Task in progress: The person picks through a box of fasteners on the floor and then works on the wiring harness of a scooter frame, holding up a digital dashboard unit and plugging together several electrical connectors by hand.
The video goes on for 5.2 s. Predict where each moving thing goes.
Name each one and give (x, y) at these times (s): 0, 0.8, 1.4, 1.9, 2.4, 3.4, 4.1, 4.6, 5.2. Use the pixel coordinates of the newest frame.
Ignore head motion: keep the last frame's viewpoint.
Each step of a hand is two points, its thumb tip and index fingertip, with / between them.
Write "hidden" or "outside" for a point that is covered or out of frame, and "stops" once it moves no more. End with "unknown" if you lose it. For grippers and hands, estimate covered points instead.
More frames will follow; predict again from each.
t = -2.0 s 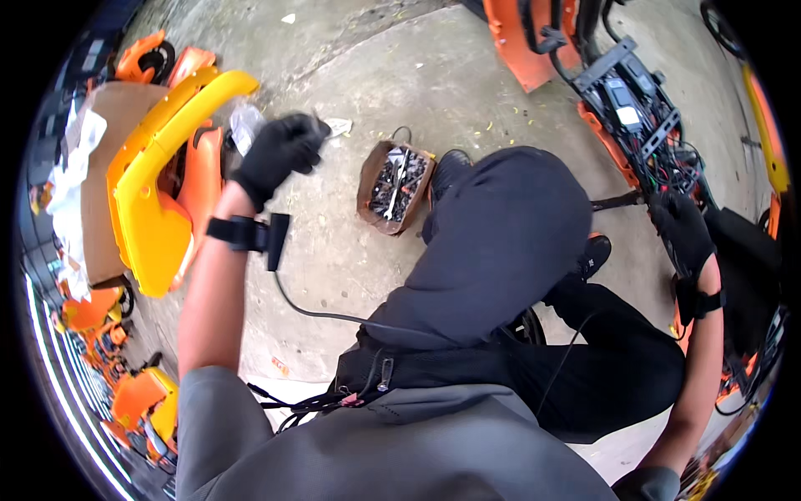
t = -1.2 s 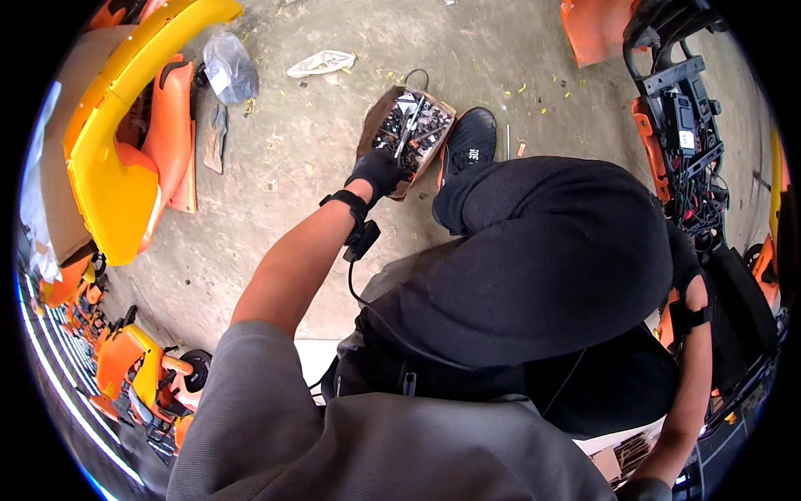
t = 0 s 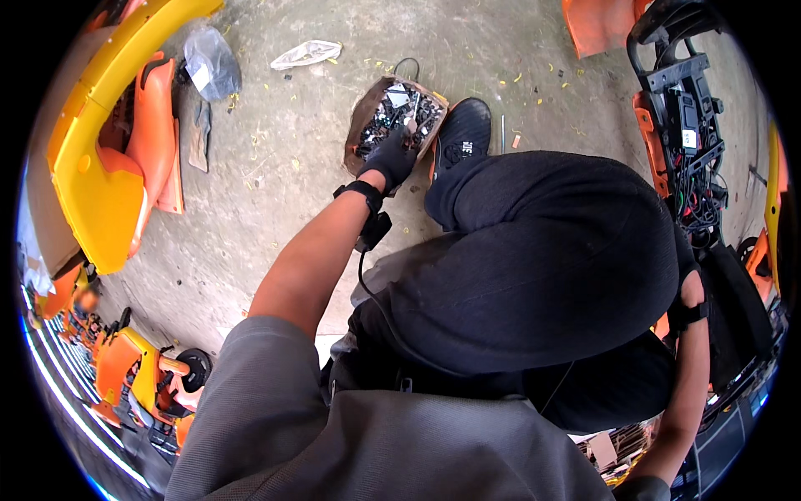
silver wrench: (412, 118) (399, 139) (391, 147) (388, 129) (388, 129) (388, 129) (394, 126) stops
left hand: (413, 147)/(412, 133) (409, 167)/(413, 167) (422, 173)/(418, 165) (428, 184)/(419, 170) (414, 200)/(408, 178) (410, 167)/(423, 158) (423, 133)/(424, 121) (419, 137)/(417, 134) (414, 148)/(414, 143)

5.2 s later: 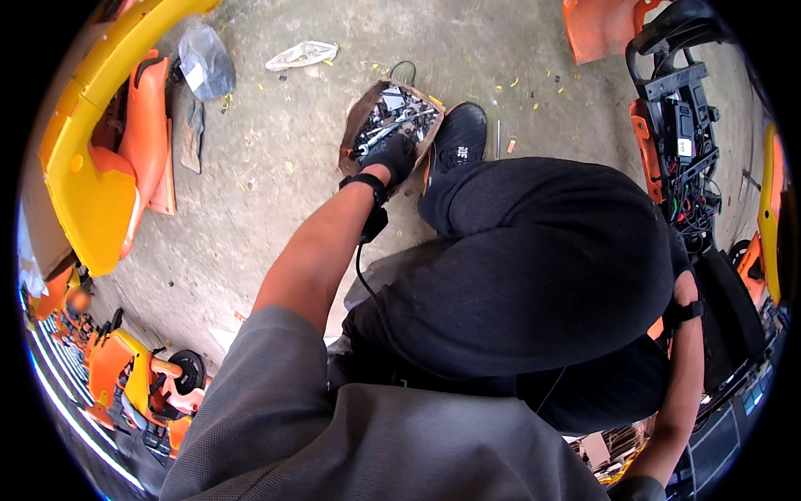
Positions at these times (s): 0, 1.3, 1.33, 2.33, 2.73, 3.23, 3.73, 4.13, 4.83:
small metal driver bit: hidden (566, 76) (548, 71) (762, 306) (741, 272) (730, 250) (717, 244) (706, 243) (690, 243)
left hand: (408, 151)/(408, 145) (561, 51)/(556, 47) (534, 50)/(529, 46) (763, 318)/(765, 293) (748, 276)/(732, 258) (739, 260)/(730, 242) (720, 246)/(719, 234) (707, 246)/(709, 235) (688, 235)/(690, 227)
right hand: (645, 237)/(648, 233) (669, 239)/(673, 203) (668, 239)/(670, 202) (754, 316)/(752, 308) (740, 286)/(736, 270) (732, 258)/(721, 232) (717, 253)/(709, 232) (710, 249)/(699, 239) (704, 249)/(693, 230)

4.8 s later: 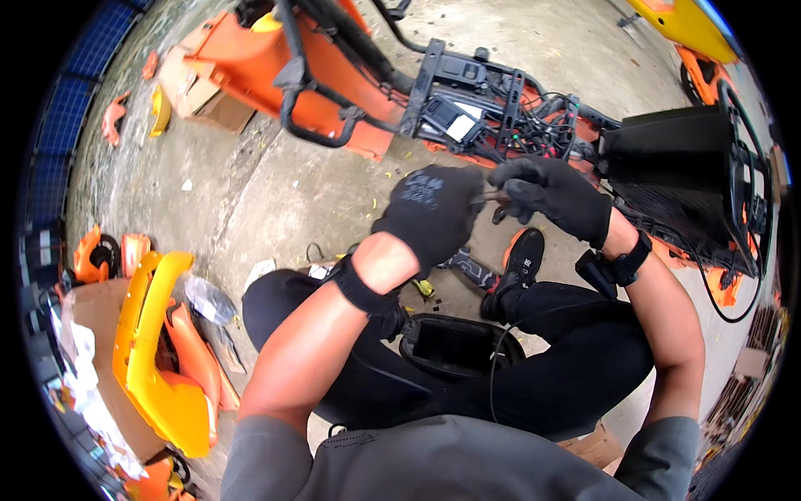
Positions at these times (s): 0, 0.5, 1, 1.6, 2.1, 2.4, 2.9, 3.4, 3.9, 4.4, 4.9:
small metal driver bit: (491, 197) (442, 195) hidden hidden hidden hidden hidden hidden hidden hidden hidden
left hand: (473, 198)/(469, 191) (605, 222)/(600, 204) (597, 172)/(583, 135) (569, 142)/(556, 130) (547, 146)/(543, 138) (545, 152)/(537, 126) (489, 117)/(476, 85) (420, 80)/(401, 45) (412, 75)/(396, 59) (428, 77)/(414, 62) (424, 63)/(411, 53)
right hand: (510, 182)/(498, 179) (457, 184)/(456, 178) (362, 216)/(362, 209) (536, 207)/(531, 201) (522, 197)/(515, 183) (524, 200)/(515, 182) (513, 224)/(503, 209) (505, 223)/(501, 220) (506, 223)/(501, 218) (515, 218)/(512, 214) (521, 205)/(518, 202)

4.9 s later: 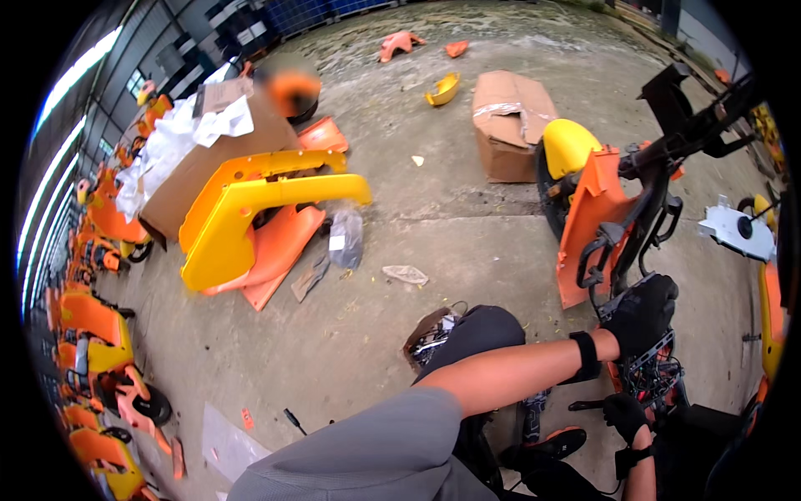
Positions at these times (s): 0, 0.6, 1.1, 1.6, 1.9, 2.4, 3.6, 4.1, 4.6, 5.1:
left hand: (670, 304)/(671, 295) (665, 291)/(667, 267) (663, 274)/(662, 254) (667, 289)/(667, 269) (665, 295)/(665, 274) (654, 314)/(657, 295) (629, 327)/(636, 319) (626, 333)/(640, 317) (634, 333)/(637, 326) (634, 329)/(634, 328)
right hand: (609, 407)/(608, 405) (613, 403)/(612, 400) (615, 405)/(616, 403) (622, 378)/(632, 370) (611, 348)/(633, 339) (617, 343)/(637, 331) (633, 367)/(635, 358) (633, 368)/(642, 351) (638, 356)/(629, 355) (637, 351)/(625, 359)

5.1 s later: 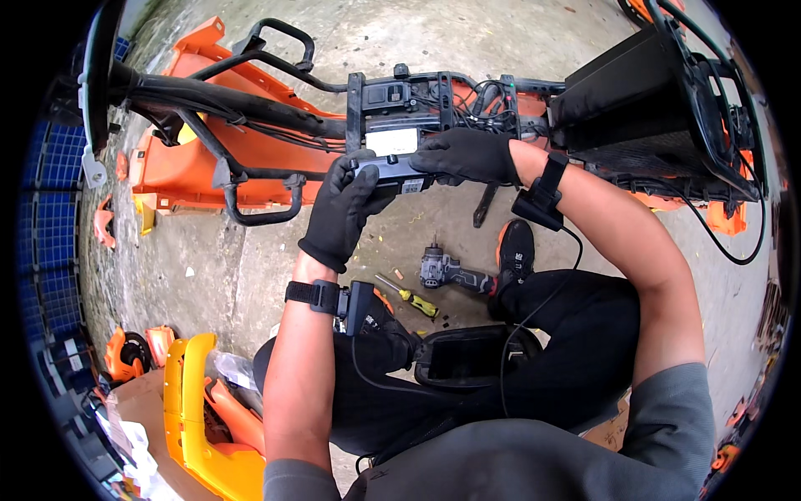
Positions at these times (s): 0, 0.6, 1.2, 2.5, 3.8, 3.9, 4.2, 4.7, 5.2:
black electronic module with white label: (390, 173) (389, 176) (398, 181) (376, 172) (394, 153) stops
oval digital dashboard with white back: (98, 78) (98, 78) (98, 78) (98, 78) (98, 78) (98, 78) (98, 78) (87, 96) (97, 59)
left hand: (367, 168)/(375, 158) (342, 156)/(371, 167) (352, 163)/(375, 168) (330, 165)/(346, 167) (351, 176)/(354, 166) (347, 179)/(347, 169) (308, 157)/(304, 152) (126, 174)/(67, 201) (59, 189)/(112, 89)
right hand: (412, 162)/(423, 173) (428, 158)/(419, 163) (408, 186)/(414, 158) (403, 162)/(418, 156) (424, 157)/(429, 163) (423, 156)/(427, 160) (417, 158)/(419, 158) (424, 155)/(427, 151) (425, 158)/(428, 149)

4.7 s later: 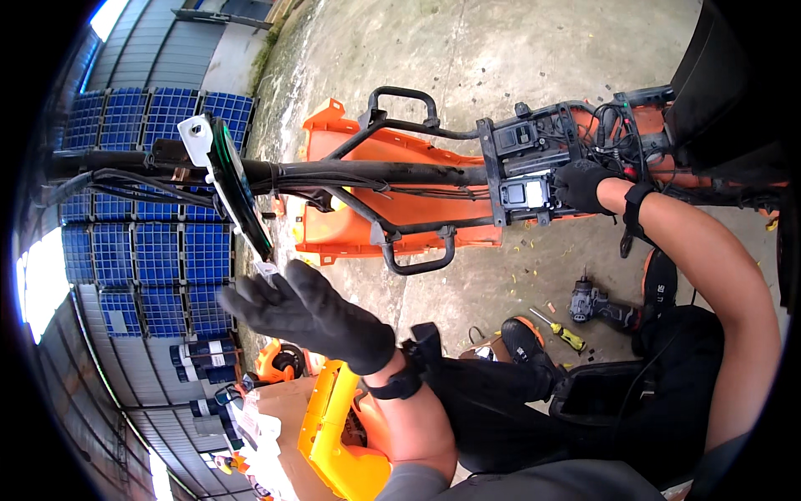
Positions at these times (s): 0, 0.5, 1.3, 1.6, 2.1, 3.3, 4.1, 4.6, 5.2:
oval digital dashboard with white back: (234, 190) (196, 200) (208, 280) (218, 284) (221, 280) (222, 280) (221, 280) (231, 268) (234, 265)
left hand: (293, 261)/(240, 272) (249, 297)/(266, 223) (241, 334)/(240, 298) (275, 315)/(232, 317) (263, 323)/(235, 299) (290, 312)/(232, 324) (290, 312)/(231, 326) (293, 306)/(236, 310) (293, 306)/(238, 306)
right hand: (562, 191)/(565, 186) (564, 195)/(566, 183) (575, 204)/(565, 174) (576, 202)/(563, 173) (575, 203)/(565, 175) (578, 200)/(561, 166) (576, 203)/(562, 169) stops

